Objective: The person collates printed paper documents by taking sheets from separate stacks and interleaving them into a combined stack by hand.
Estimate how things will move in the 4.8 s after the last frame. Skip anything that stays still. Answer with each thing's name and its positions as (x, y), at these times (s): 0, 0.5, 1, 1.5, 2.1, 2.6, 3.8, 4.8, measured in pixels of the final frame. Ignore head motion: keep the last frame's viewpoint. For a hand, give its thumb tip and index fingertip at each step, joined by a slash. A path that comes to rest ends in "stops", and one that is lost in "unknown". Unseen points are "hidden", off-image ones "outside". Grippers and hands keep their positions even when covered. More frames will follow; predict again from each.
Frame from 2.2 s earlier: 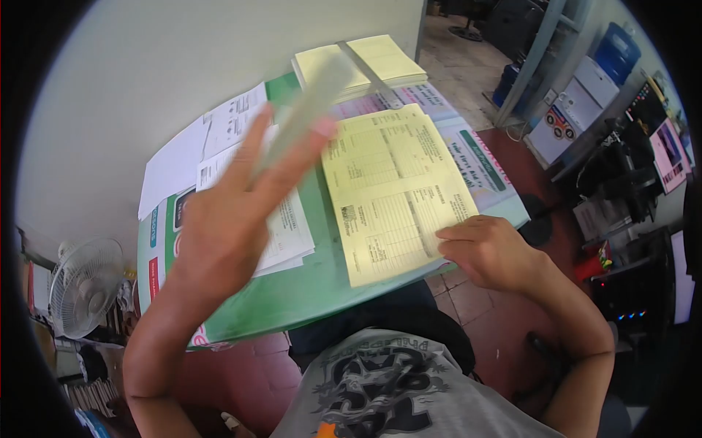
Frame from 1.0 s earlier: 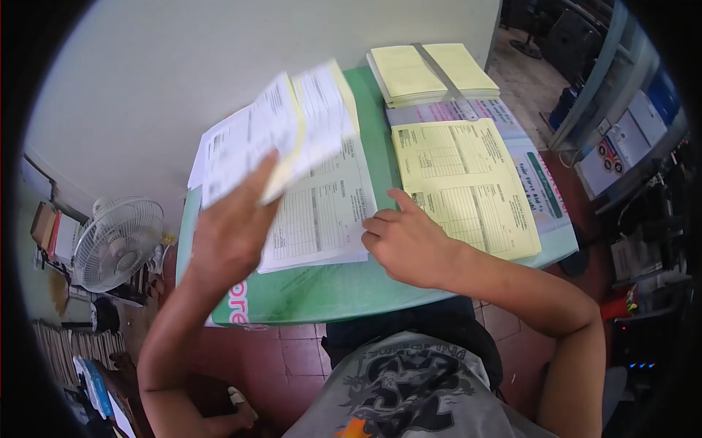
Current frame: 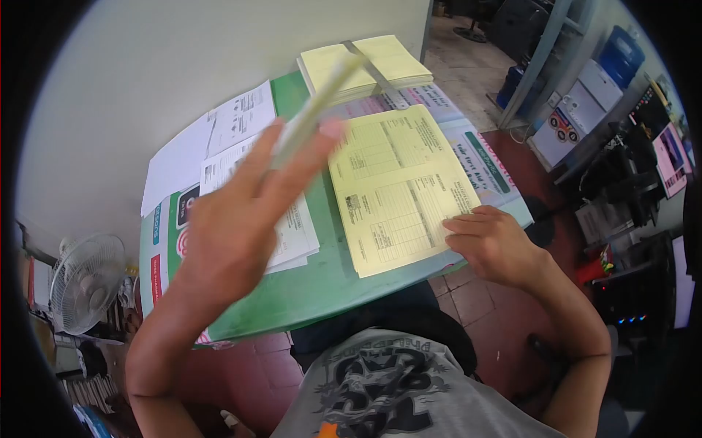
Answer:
bundle of interleaved white and yellow forms: (307, 115) (357, 151) (124, 127) (225, 204) (236, 139) (361, 172) (233, 208) (344, 153)
left hand: (262, 185)/(310, 132) (372, 182)/(384, 172) (90, 147)/(82, 91) (241, 271)/(244, 254) (203, 194)/(217, 140) (396, 243)/(400, 218) (247, 262)/(244, 249) (337, 203)/(383, 163)
right hand: (466, 251)/(458, 243) (456, 179)/(451, 165) (321, 249)/(320, 247) (300, 242)/(303, 242) (461, 251)/(453, 233) (460, 231)/(465, 224) (312, 249)/(313, 245) (466, 246)/(460, 243)

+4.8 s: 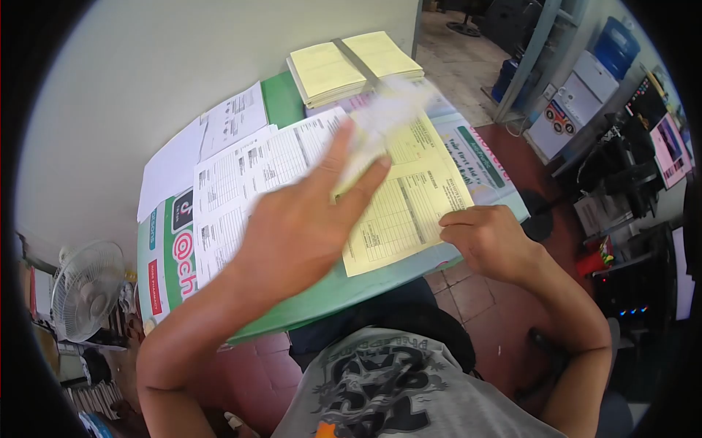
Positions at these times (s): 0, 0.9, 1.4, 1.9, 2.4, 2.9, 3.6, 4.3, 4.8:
bundle of interleaved white and yellow forms: (329, 153) (231, 120) (208, 177) (225, 203) (235, 187) (219, 144) (352, 174) (349, 174) (308, 112)
left hand: (324, 204)/(370, 161) (190, 113)/(187, 107) (211, 239)/(245, 209) (255, 273)/(248, 247) (227, 250)/(233, 242) (192, 186)/(207, 128) (395, 241)/(408, 220) (421, 243)/(413, 224) (273, 123)/(288, 63)
right hand: (461, 243)/(455, 240) (314, 238)/(294, 212) (322, 252)/(316, 248) (296, 238)/(294, 232) (345, 192)/(342, 166) (466, 246)/(465, 235) (467, 241)/(459, 233) (464, 214)/(463, 206) (445, 170)/(456, 157)

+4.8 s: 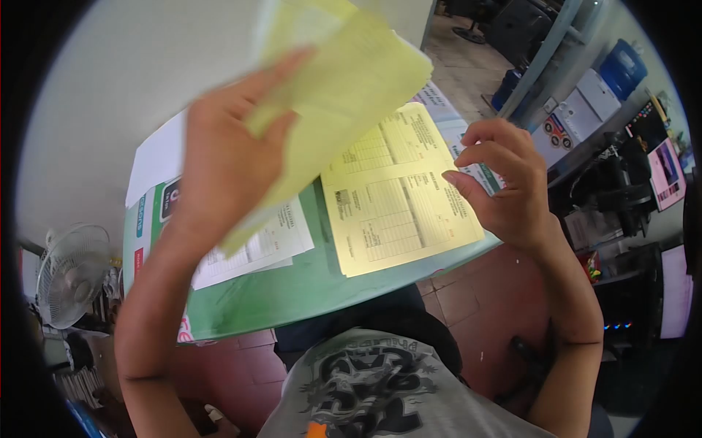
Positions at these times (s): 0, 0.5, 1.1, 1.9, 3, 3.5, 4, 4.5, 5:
bundle of interleaved white and yellow forms: (324, 104) (109, 115) (243, 206) (243, 215) (222, 193) (270, 121) (362, 178) (349, 167) (277, 63)
right hand: (456, 177)/(469, 166) (337, 248)/(331, 232) (322, 256)/(309, 246) (310, 252)/(293, 237) (292, 234)/(282, 224) (458, 255)/(458, 244) (459, 241)/(461, 239) (438, 202)/(444, 193) (402, 106)/(408, 66)

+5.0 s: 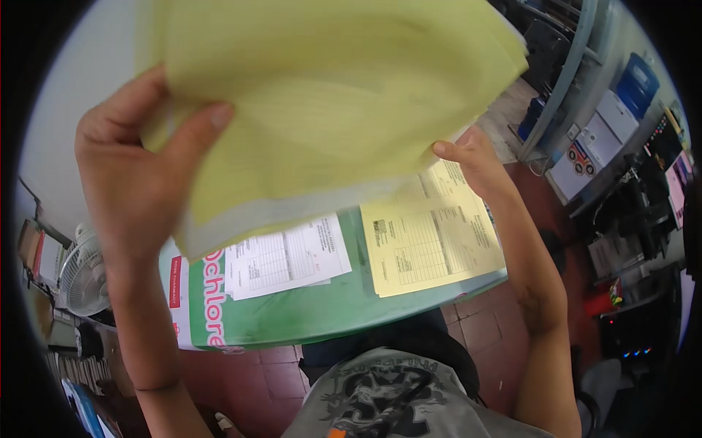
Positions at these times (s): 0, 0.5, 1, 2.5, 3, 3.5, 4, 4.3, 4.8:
bundle of interleaved white and yellow forms: (329, 109) (319, 211) (323, 209) (257, 159) (262, 165) (257, 167) (215, 163) (187, 148) (257, 210)
left hand: (227, 112)/(224, 73) (257, 191)/(251, 183) (260, 214)/(267, 201) (211, 176)/(199, 163) (214, 190)/(200, 174) (208, 192)/(190, 174) (161, 168)/(165, 157) (172, 195)/(181, 169) (258, 268)/(298, 235)
right hand: (431, 147)/(436, 108) (383, 183)/(376, 177) (384, 184)/(378, 175) (295, 137)/(315, 112) (309, 135)/(324, 111) (324, 134)/(329, 116) (320, 168)/(330, 142) (346, 290)/(336, 271) (344, 274)/(343, 273)

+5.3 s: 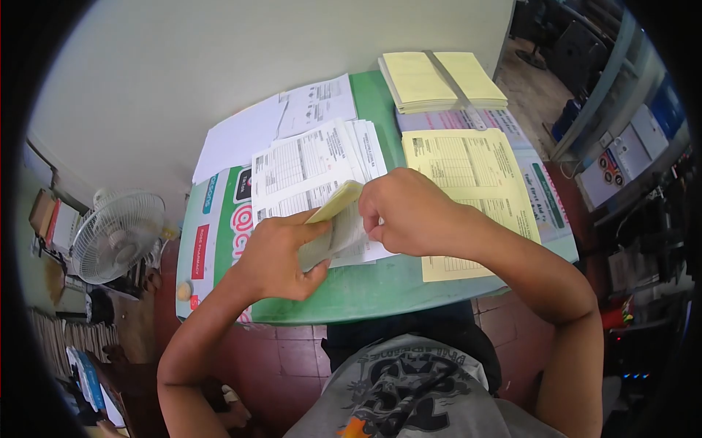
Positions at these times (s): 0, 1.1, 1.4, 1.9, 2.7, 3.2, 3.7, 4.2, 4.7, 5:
bundle of interleaved white and yellow forms: (309, 184) (350, 116) (451, 159) (457, 161) (237, 105) (292, 138) (310, 192) (447, 120) (443, 178) (422, 147)
left hand: (317, 266)/(327, 225) (315, 118)/(362, 36) (439, 201)/(469, 172) (472, 193)/(471, 180) (189, 80)/(185, 15) (273, 207)/(274, 199) (286, 241)/(298, 228) (397, 164)/(481, 121) (494, 233)/(470, 190) (421, 132)/(416, 124)
right hand: (381, 233)/(380, 228) (522, 276)/(523, 266) (526, 273)/(526, 263) (537, 173)/(540, 152) (366, 279)/(363, 265) (376, 264)/(377, 267) (409, 232)/(412, 210) (526, 277)/(528, 272) (524, 222)/(524, 214) (494, 156)/(490, 120)

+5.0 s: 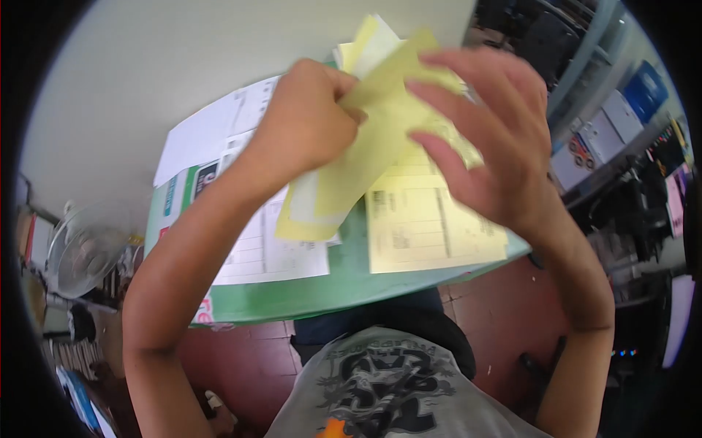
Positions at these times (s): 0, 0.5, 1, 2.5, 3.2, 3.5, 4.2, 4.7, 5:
bundle of interleaved white and yellow forms: (362, 131) (162, 98) (248, 184) (402, 159) (135, 103) (243, 144) (218, 143) (402, 172) (411, 184)
left hand: (360, 115)/(357, 108) (119, 95)/(118, 35) (249, 247)/(268, 224) (432, 202)/(440, 189) (98, 85)/(101, 24) (221, 212)/(237, 190) (181, 210)/(200, 176) (408, 217)/(455, 185) (433, 249)/(457, 219)
right hand: (434, 132)/(422, 92) (328, 267)/(327, 263) (324, 241)/(322, 241) (485, 189)/(485, 177) (336, 252)/(335, 247) (341, 262)/(338, 256) (466, 247)/(452, 213) (489, 263)/(483, 257) (495, 230)/(492, 219)

